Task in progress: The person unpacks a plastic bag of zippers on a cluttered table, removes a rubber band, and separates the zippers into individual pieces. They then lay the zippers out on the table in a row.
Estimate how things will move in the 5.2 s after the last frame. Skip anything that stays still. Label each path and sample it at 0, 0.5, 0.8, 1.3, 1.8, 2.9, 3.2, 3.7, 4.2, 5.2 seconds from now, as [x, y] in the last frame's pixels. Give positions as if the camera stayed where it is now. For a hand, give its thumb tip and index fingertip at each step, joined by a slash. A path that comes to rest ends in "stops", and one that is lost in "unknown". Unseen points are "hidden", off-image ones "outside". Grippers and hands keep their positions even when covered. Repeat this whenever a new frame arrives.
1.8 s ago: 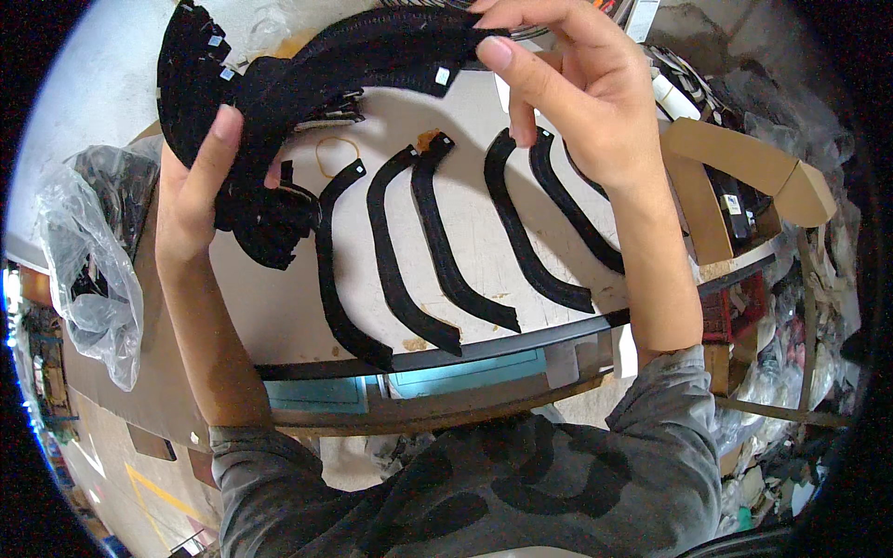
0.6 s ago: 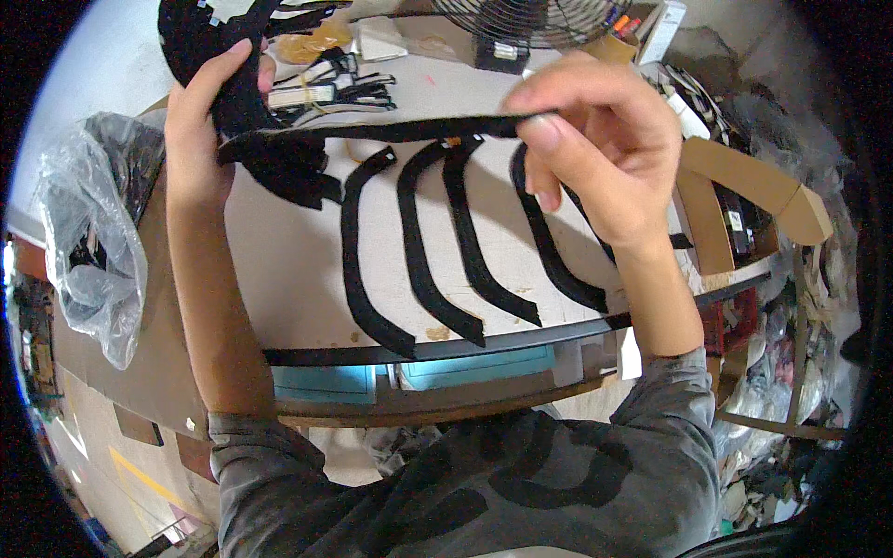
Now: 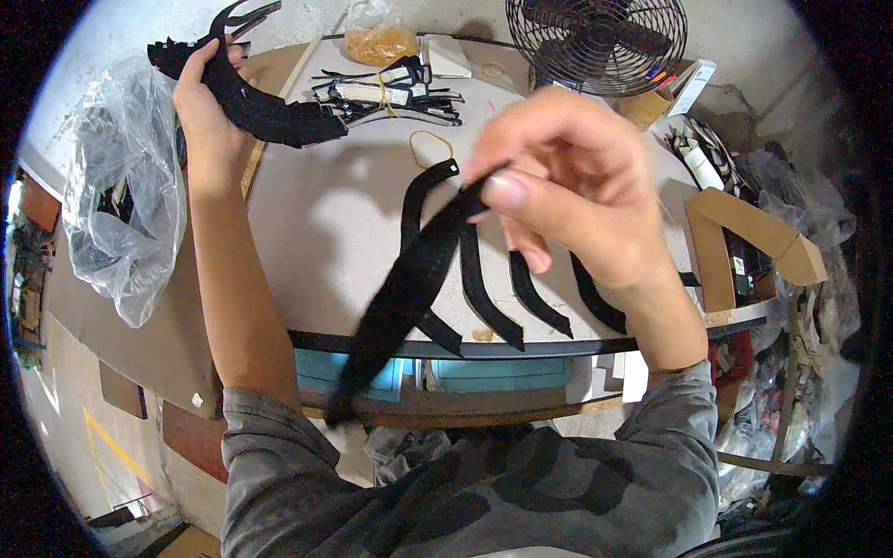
bundle of black zipper strips: [240, 98] [252, 94] [299, 93] [316, 87] [288, 88] stops
curved black zipper strip: [407, 286] [345, 237] [346, 237] [346, 237] [346, 237] [346, 237] [346, 237] [346, 237] [347, 243] [361, 235]
curved black zipper strip: hidden hidden [343, 47] [386, 57] [369, 95] [301, 237] [301, 237] [298, 239] [302, 236] [312, 220]
left hand: [214, 42]/[228, 38] [237, 38]/[254, 38] [330, 55]/[337, 63] [362, 86]/[356, 76] [311, 50]/[318, 47] [318, 48]/[310, 51] [320, 51]/[313, 54] [324, 53]/[316, 54] [323, 54]/[315, 61] [324, 63]/[317, 61]
right hand: [484, 184]/[469, 162] [419, 142]/[424, 140] [466, 71]/[453, 72] [519, 37]/[483, 36] [490, 68]/[479, 58] [409, 116]/[402, 123] [413, 169]/[387, 171] [407, 181]/[376, 171] [399, 186]/[373, 187] [393, 109]/[379, 102]

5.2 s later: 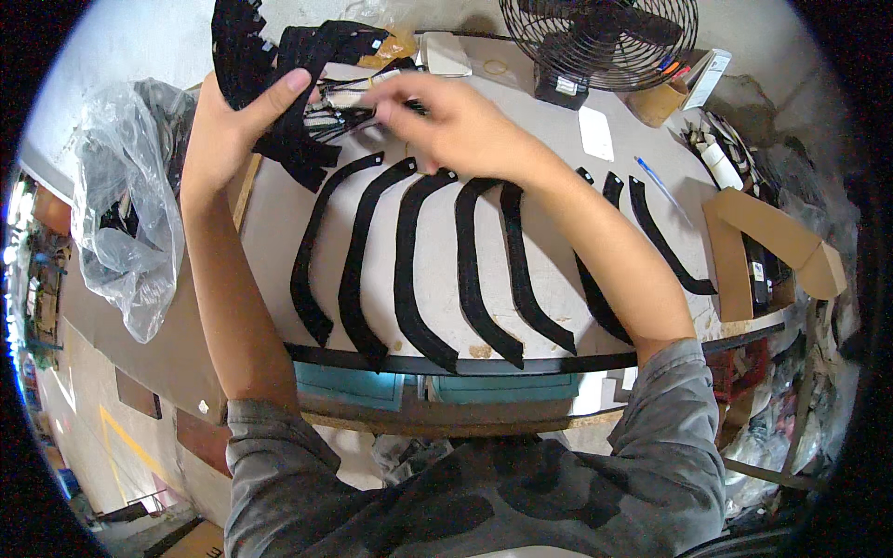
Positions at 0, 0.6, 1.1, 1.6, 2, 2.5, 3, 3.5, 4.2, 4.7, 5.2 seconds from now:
bundle of black zipper strips: [272, 100] [302, 103] [302, 101] [288, 90] [270, 90] [270, 85] [273, 88] [279, 83] [268, 92] [280, 96] [432, 170]
curved black zipper strip: hidden [359, 64] [378, 39] [376, 39] [672, 148] [730, 188] [733, 208] [686, 221] [672, 210] stops
left hand: [303, 76]/[299, 73] [340, 109]/[330, 96] [338, 104]/[329, 105] [326, 79]/[324, 81] [304, 64]/[308, 64] [300, 70]/[304, 67] [297, 76]/[298, 74] [306, 78]/[309, 76] [318, 86]/[326, 75] [329, 99]/[338, 94] [403, 206]/[459, 164]
right hand: [382, 117]/[369, 110] [422, 28]/[403, 39] [430, 22]/[425, 4] outside outside [718, 114]/[714, 112] [731, 145]/[732, 136] [660, 162]/[659, 159] [659, 149]/[663, 147] [651, 127]/[652, 122] [582, 166]/[569, 146]

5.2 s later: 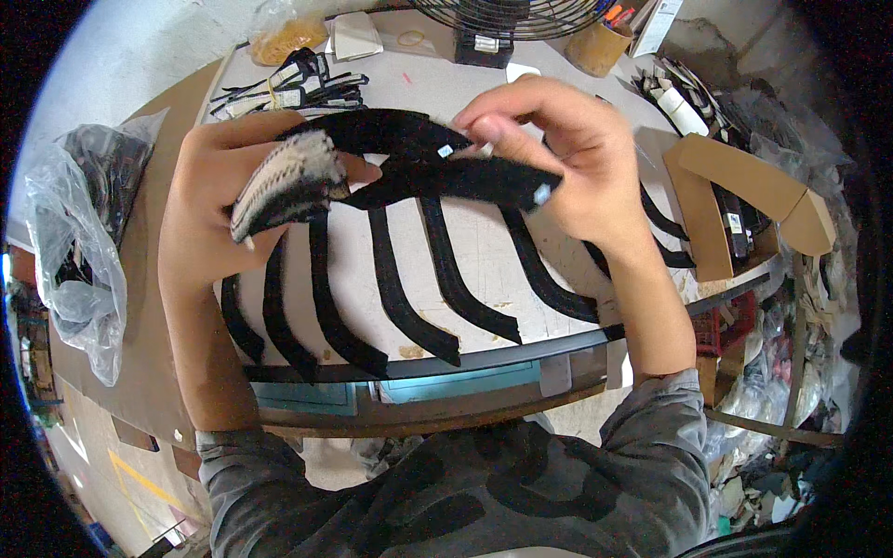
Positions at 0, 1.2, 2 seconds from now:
bundle of black zipper strips: [307, 170] [314, 168] [345, 168]
left hand: [285, 215]/[336, 158] [324, 273]/[354, 152] [338, 198]/[377, 152]
right hand: [486, 130]/[468, 109] [447, 198]/[460, 116] [488, 135]/[464, 108]

